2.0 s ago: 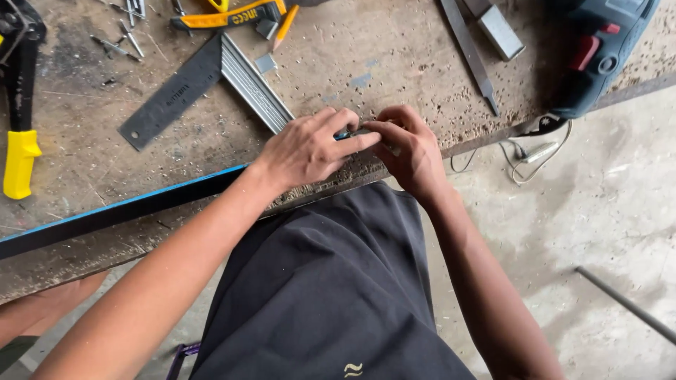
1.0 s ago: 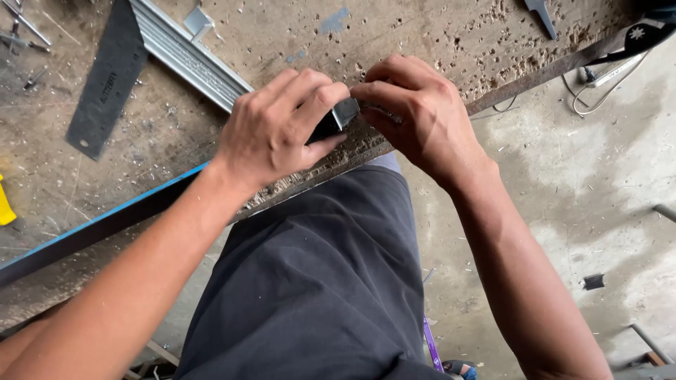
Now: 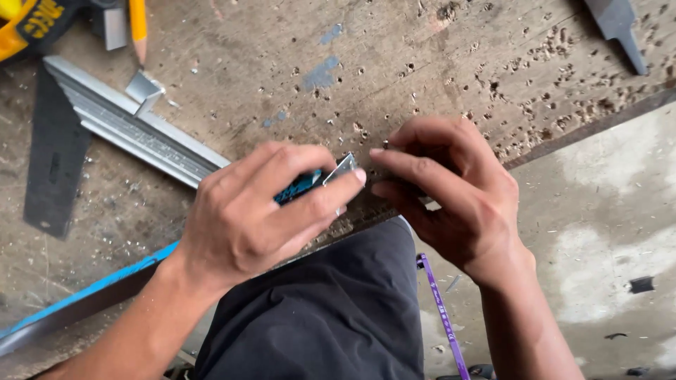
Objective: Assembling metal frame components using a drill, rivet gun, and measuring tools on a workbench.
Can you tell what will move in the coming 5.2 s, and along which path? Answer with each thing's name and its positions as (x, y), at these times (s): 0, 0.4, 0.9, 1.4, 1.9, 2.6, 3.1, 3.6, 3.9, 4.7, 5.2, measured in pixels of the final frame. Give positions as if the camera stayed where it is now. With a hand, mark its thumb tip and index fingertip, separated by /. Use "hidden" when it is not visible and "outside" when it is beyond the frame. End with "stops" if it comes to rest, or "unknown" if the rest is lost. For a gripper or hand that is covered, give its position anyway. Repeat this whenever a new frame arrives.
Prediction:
long black aluminum profile with blue film: (148, 270) (191, 259) (195, 250) (188, 246) (188, 243) (185, 246) (184, 248) (158, 220) (166, 208) (196, 198) (200, 197)
left hand: (336, 189)/(355, 176) (346, 179)/(368, 186) (342, 179)/(364, 184) (342, 180)/(364, 184) (343, 178)/(364, 184) (344, 178)/(362, 184) (343, 179)/(359, 183) (327, 176)/(355, 182) (322, 177)/(350, 184) (322, 178)/(356, 186) (325, 177)/(357, 186)
right hand: (376, 178)/(375, 151) (374, 176)/(363, 150) (385, 173)/(365, 157) (378, 174)/(365, 157) (378, 171)/(362, 158) (375, 173)/(361, 155) (464, 174)/(486, 156) (363, 173)/(359, 152) (359, 176)/(344, 161) (367, 178)/(350, 166) (368, 178)/(351, 164)

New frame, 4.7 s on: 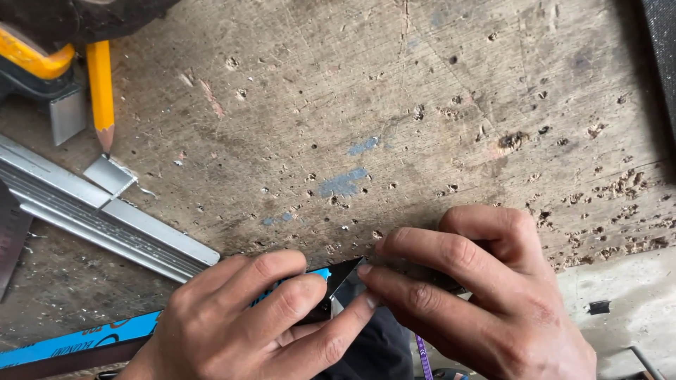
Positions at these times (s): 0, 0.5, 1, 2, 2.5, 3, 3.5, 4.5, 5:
long black aluminum profile with blue film: (143, 332) (150, 330) (152, 328) (156, 325) (157, 327) (170, 328) (167, 332) outside outside
small metal angle bracket with holes: (352, 287) (354, 284) (354, 285) (355, 282) (356, 282) (364, 281) (365, 281) (344, 292) (332, 270)
left hand: (333, 295)/(375, 300) (336, 291)/(376, 300) (336, 290)/(375, 301) (334, 289)/(375, 296) (339, 289)/(377, 299) (345, 277)/(384, 293) (341, 285)/(384, 295) (318, 290)/(360, 303) (322, 282)/(321, 310)
right hand: (397, 310)/(370, 273) (398, 307)/(371, 269) (413, 333)/(368, 269) (416, 348)/(369, 272) (405, 306)/(371, 268) (408, 288)/(379, 259) (412, 293)/(380, 262) (477, 244)/(455, 247) unknown

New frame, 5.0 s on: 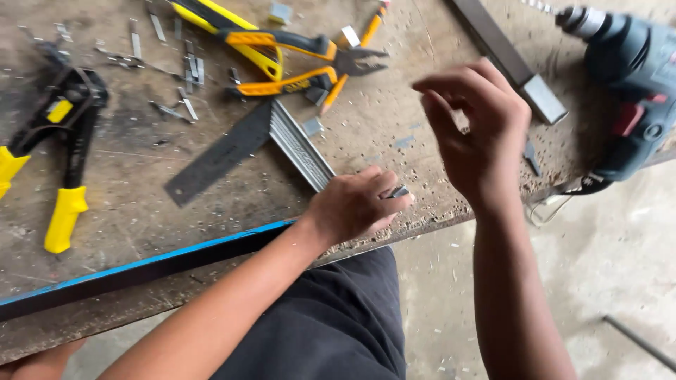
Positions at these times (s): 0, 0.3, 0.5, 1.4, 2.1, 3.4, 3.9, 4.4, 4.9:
long black aluminum profile with blue film: (201, 254) (173, 258) (170, 258) (177, 264) (192, 256) (216, 249) (210, 247) (217, 248) (242, 241)
yellow pencil: (349, 65) (349, 65) (358, 43) (344, 75) (520, 283) (433, 227) (436, 221) (435, 226) (467, 264)
left hand: (386, 211)/(401, 198) (385, 207)/(392, 197) (385, 209)/(399, 197) (385, 211)/(397, 195) (391, 205)/(393, 201) (393, 198)/(386, 205) (389, 199)/(392, 204) (390, 198)/(394, 205) (395, 203)/(398, 202)
right hand: (423, 91)/(414, 89) (349, 85)/(330, 73) (341, 84)/(326, 80) (337, 76)/(332, 69) (500, 286)/(487, 245) (420, 225)/(420, 225) (418, 222)/(417, 218) (418, 225)/(417, 220) (455, 249)/(452, 250)

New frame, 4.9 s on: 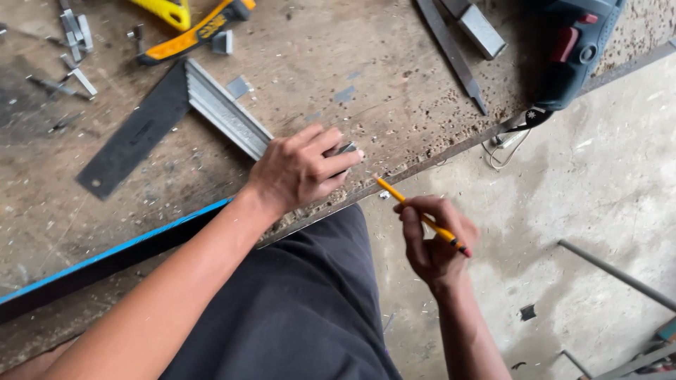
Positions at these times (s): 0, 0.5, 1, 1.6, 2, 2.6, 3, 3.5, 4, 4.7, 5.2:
long black aluminum profile with blue film: (180, 230) (224, 217) (236, 214) (245, 208) (265, 195) (256, 194) (259, 191) (252, 193) (247, 195) (217, 221) (209, 227)
yellow pencil: (423, 216) (421, 202) (413, 201) (462, 186) (389, 186) (394, 183) (392, 179) (385, 180) (451, 192) (416, 205) (403, 201)
small metal angle bracket with holes: (351, 150) (359, 153) (362, 153) (365, 152) (366, 152) (363, 152) (363, 151) (363, 150) (362, 152) (356, 154) (357, 156)
left hand: (343, 166)/(346, 164) (350, 167)/(361, 160) (354, 164)/(363, 161) (359, 164)/(367, 159) (357, 165)/(370, 156) (357, 165)/(368, 156) (358, 164)/(368, 156) (357, 165)/(368, 155) (355, 164)/(365, 156) (339, 163)/(351, 163) (339, 157)/(343, 167)
right hand: (407, 204)/(404, 206) (411, 195)/(405, 191) (406, 196)/(401, 190) (450, 177)/(429, 186) (368, 176)/(374, 159) (366, 172)/(371, 160) (367, 168)/(370, 159) (365, 167)/(368, 158) (452, 175)/(416, 169) (392, 182)/(385, 180) (377, 177)/(375, 178)

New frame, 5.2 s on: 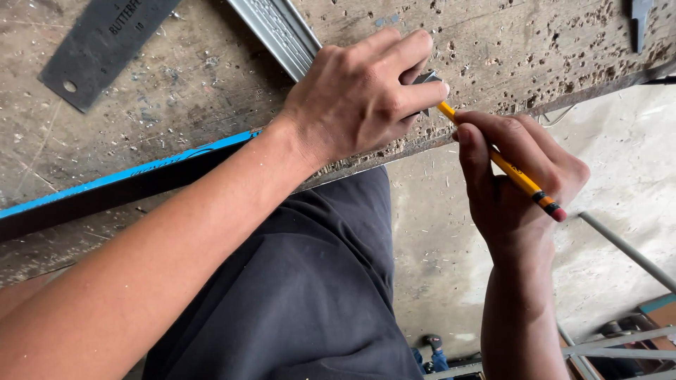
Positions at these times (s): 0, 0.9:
long black aluminum profile with blue film: (206, 160) (221, 169)
yellow pencil: (501, 160) (621, 155)
left hand: (404, 79)/(409, 95) (416, 87)/(422, 101)
right hand: (467, 118)/(458, 119) (580, 103)/(547, 100)

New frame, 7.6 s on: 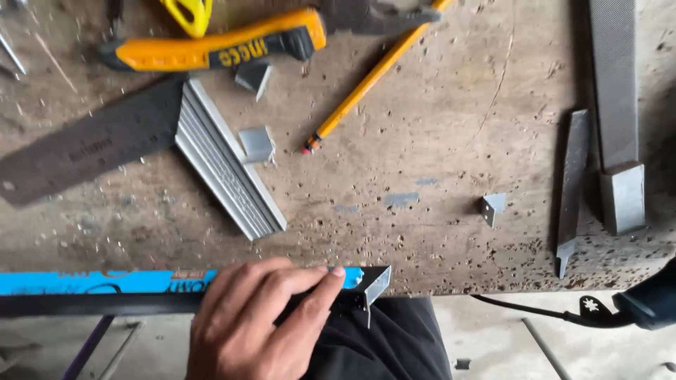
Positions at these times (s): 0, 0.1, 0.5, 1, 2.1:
long black aluminum profile with blue film: (185, 292) (189, 281) (150, 238) (102, 221) (102, 221)
small metal angle bracket with holes: (493, 207) (493, 207) (493, 207) (493, 207) (419, 355)
left hand: (331, 279)/(339, 278) (334, 275)/(345, 268) (324, 316)/(322, 292) (104, 228)/(95, 197) outside

